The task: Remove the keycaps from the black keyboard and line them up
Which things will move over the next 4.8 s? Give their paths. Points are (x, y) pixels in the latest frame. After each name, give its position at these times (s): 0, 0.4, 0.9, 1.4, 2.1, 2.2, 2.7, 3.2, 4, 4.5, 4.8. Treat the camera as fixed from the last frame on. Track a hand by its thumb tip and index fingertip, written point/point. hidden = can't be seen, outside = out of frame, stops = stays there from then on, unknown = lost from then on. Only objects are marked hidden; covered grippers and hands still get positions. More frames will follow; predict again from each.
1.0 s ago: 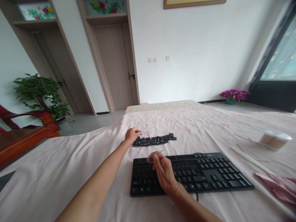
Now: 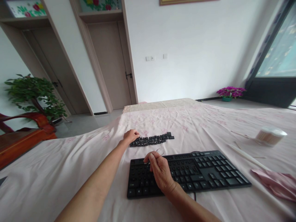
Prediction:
metal wire keycap puller: (156, 155) (156, 154) (153, 154) (146, 166) (145, 165) (145, 165) (148, 160) (150, 159) (152, 160) (150, 161) (150, 165)
left hand: (139, 136)/(138, 136) (138, 135)/(138, 136) (139, 144)/(141, 143) (144, 175)/(145, 175) (150, 175)/(144, 180) (150, 175)/(144, 179) (150, 176)/(146, 179) (147, 179)/(147, 180) (148, 180)/(146, 179) (148, 180)/(146, 180) (149, 176)/(147, 179)
right hand: (151, 154)/(147, 162) (151, 154)/(146, 162) (148, 155)/(143, 162) (144, 166)/(144, 177) (142, 168)/(144, 180) (141, 169)/(144, 179) (144, 165)/(147, 177) (145, 164)/(147, 176) (147, 165)/(147, 177) (145, 165)/(147, 177) (143, 169)/(146, 179)

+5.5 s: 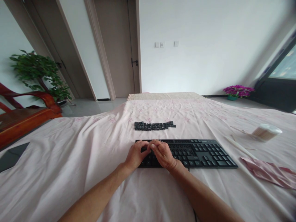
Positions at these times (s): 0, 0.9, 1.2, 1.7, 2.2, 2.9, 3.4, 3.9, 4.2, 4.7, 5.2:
metal wire keycap puller: (155, 144) (161, 137) (161, 137) (160, 137) (161, 136) (160, 135) (163, 136) (155, 143) (157, 143) (159, 144) (160, 142)
black keycap: (149, 147) (142, 128) (143, 119) (146, 121) stops
left hand: (151, 150)/(151, 149) (142, 129)/(143, 126) (143, 119)/(143, 119) (146, 120)/(146, 120) (146, 122)/(145, 122) (147, 119)/(148, 119) (148, 147)/(152, 147) (154, 152)/(152, 155) (157, 151)/(153, 155) (157, 151)/(154, 154) (152, 149)/(155, 145)
right hand: (152, 144)/(150, 150) (157, 138)/(153, 143) (157, 137)/(153, 143) (157, 137)/(153, 143) (157, 137)/(153, 143) (158, 134)/(153, 140) (159, 138)/(157, 149) (153, 145)/(153, 155) (155, 146)/(155, 155) (156, 146)/(155, 154) (159, 141)/(155, 147)

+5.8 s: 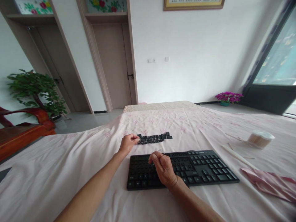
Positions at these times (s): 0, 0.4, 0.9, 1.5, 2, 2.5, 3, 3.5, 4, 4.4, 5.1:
metal wire keycap puller: (156, 155) (156, 154) (157, 153) (158, 153) (158, 149) (160, 150) (156, 154) (155, 156) (159, 157) (160, 158) (166, 150)
black keycap: (138, 139) (142, 131) (143, 134) (143, 136) (142, 136) (142, 136) (142, 136) (142, 136) (142, 136) (142, 136) hidden
black keycap: hidden hidden hidden hidden hidden hidden hidden hidden hidden (154, 166) (143, 139)
left hand: (139, 140)/(139, 139) (142, 131)/(141, 131) (143, 134)/(142, 134) (143, 134)/(143, 134) (147, 137)/(148, 138) (149, 166)/(153, 163) (155, 168)/(154, 171) (156, 167)/(153, 170) (157, 166)/(156, 170) (156, 168)/(154, 168) (141, 140)/(142, 139)
right hand: (153, 155)/(150, 163) (153, 154)/(151, 163) (152, 154)/(150, 163) (152, 153)/(150, 162) (154, 149)/(151, 158) (155, 154)/(155, 166) (151, 158)/(153, 170) (152, 159)/(154, 169) (157, 157)/(157, 169) (157, 157)/(155, 167) (161, 149)/(158, 160)

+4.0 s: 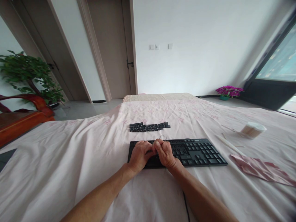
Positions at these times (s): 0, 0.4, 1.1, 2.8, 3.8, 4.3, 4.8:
metal wire keycap puller: (158, 142) (158, 143) (164, 136) (164, 134) (168, 140) (159, 145) (162, 146)
black keycap: hidden (153, 150) (143, 126) (145, 122) (147, 124) stops
left hand: (155, 150)/(154, 154) (154, 152)/(152, 152) (141, 127)/(142, 127) (145, 120)/(145, 121) (153, 149)/(157, 148) (155, 154)/(156, 155) (159, 153)/(158, 155)
right hand: (156, 142)/(155, 152) (156, 142)/(154, 150) (160, 135)/(156, 145) (160, 134)/(156, 144) (163, 140)/(160, 151) (156, 146)/(157, 155) (159, 146)/(160, 156)

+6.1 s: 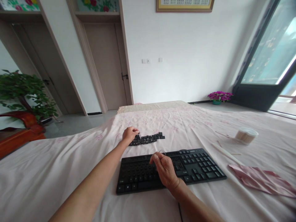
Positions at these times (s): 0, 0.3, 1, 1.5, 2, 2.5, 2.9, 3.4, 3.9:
metal wire keycap puller: (160, 156) (159, 154) (159, 154) (166, 149) (162, 155) (153, 161) (154, 161) (164, 160) (160, 161)
left hand: (138, 132)/(138, 132) (141, 132)/(140, 132) (141, 135)/(140, 135) (143, 133)/(142, 131) (151, 166)/(155, 165) (154, 170)/(152, 172) (155, 170)/(152, 172) (158, 168)/(155, 172) (155, 166)/(156, 164)
right hand: (154, 155)/(152, 164) (154, 154)/(152, 164) (155, 154)/(152, 164) (162, 147)/(157, 158) (156, 158)/(156, 172) (149, 163)/(153, 173) (151, 161)/(154, 172) (158, 162)/(157, 173) (156, 165)/(153, 170)

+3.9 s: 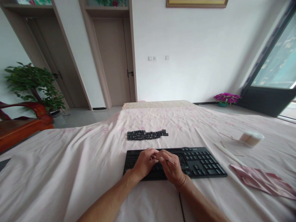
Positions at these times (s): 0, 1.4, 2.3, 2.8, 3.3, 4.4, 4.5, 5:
metal wire keycap puller: (164, 155) (165, 151) (169, 150) (173, 145) (169, 150) (163, 153) (163, 153) (168, 151)
black keycap: (156, 157) (147, 130) stops
left hand: (159, 159)/(160, 158) (147, 129)/(147, 130) (148, 128)/(147, 128) (158, 148)/(161, 148) (160, 161)/(162, 162) (165, 162)/(162, 162) stops
right hand: (160, 158)/(158, 162) (160, 151)/(159, 158) (163, 148)/(159, 156) (168, 145)/(165, 156) (164, 151)/(165, 163) (160, 153)/(163, 163) (160, 154)/(163, 164) (165, 151)/(164, 161)

